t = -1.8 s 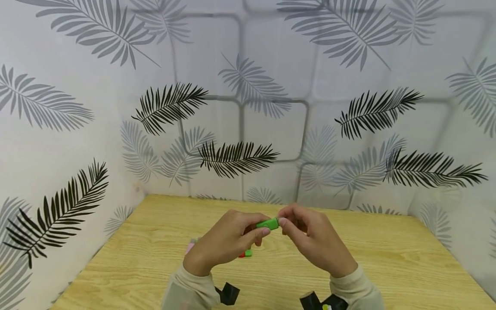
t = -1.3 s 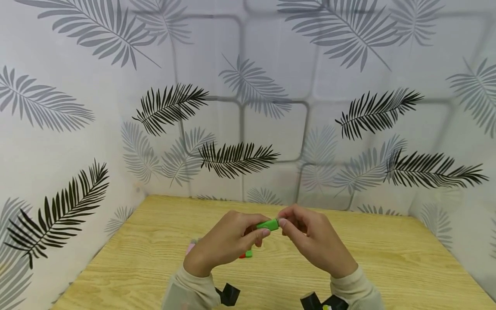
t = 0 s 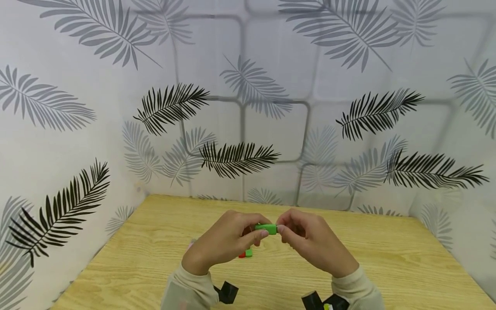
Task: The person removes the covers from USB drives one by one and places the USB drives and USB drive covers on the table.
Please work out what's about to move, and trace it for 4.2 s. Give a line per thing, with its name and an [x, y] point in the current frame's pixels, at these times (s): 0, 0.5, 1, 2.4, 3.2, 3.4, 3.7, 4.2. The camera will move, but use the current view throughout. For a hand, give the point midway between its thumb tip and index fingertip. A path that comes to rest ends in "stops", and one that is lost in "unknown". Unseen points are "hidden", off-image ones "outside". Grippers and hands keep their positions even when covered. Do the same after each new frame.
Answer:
clear USB cover: [278, 228] [278, 229] [277, 228] [278, 228] [280, 222] [279, 222] [277, 222] [276, 218]

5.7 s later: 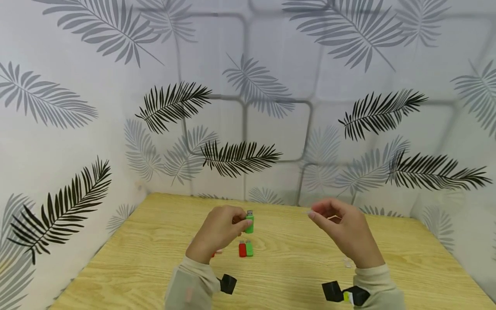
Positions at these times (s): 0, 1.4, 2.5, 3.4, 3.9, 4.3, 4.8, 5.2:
green USB drive: [250, 224] [234, 248] stops
clear USB cover: [311, 213] [357, 252] hidden hidden [351, 271] stops
left hand: [250, 221] [237, 239] [239, 242] [233, 236] [233, 247] [233, 242] [227, 230] [226, 235]
right hand: [307, 207] [353, 244] [349, 258] [350, 260] [349, 260] [349, 260] [349, 257] [349, 255]

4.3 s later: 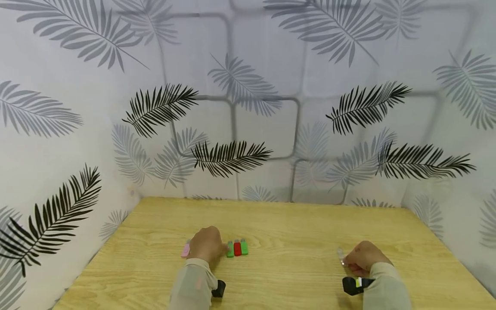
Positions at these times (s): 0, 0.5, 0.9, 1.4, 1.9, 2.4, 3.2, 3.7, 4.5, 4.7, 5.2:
pink USB drive: hidden [215, 240] [216, 244] [220, 242] [226, 228] [227, 230] [251, 250] [260, 251] stops
clear USB cover: hidden hidden [216, 238] [222, 237] [229, 220] [230, 221] [257, 246] [265, 249] stops
left hand: [227, 241] [221, 230] [221, 235] [222, 238] [228, 228] [231, 226] [247, 246] [259, 244] [257, 250] stops
right hand: [342, 253] [342, 250] [341, 248] [340, 247] [338, 238] [309, 216] [264, 233] [262, 237] [262, 238] [262, 241] [263, 242]

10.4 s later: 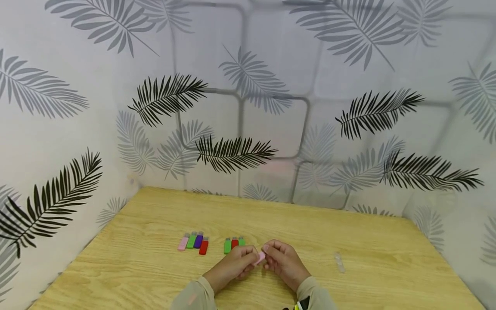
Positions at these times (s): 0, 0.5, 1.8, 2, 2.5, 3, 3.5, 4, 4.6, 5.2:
pink USB drive: [259, 257] [244, 243] [219, 243] [220, 244] [222, 245] stops
clear USB cover: [263, 250] [265, 247] [352, 269] [348, 272] [344, 274] [343, 273] [343, 273] [343, 273] [345, 274] [345, 277]
left hand: [260, 252] [246, 237] [223, 233] [224, 234] [225, 236] [225, 236] [225, 235] [223, 236] [223, 236] [220, 231]
right hand: [264, 240] [265, 239] [346, 257] [344, 261] [341, 263] [341, 264] [340, 263] [340, 263] [341, 264] [348, 259]

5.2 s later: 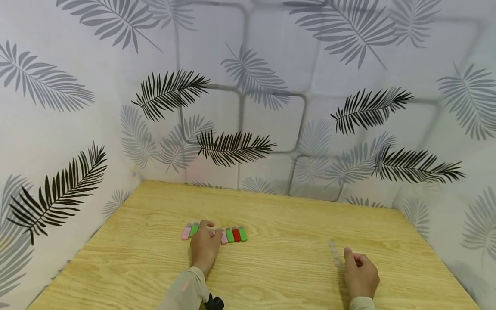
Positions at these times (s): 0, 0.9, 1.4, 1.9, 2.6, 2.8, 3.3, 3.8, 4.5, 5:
red USB drive with clear cover: hidden hidden [210, 244] [233, 236] [259, 251] [258, 250] [262, 249] stops
left hand: [221, 221] [215, 239] [214, 232] [239, 225] [260, 238] [260, 239] [262, 242] stops
right hand: [341, 246] [339, 245] [344, 243] [291, 233] [263, 239] [263, 241] [268, 240] stops

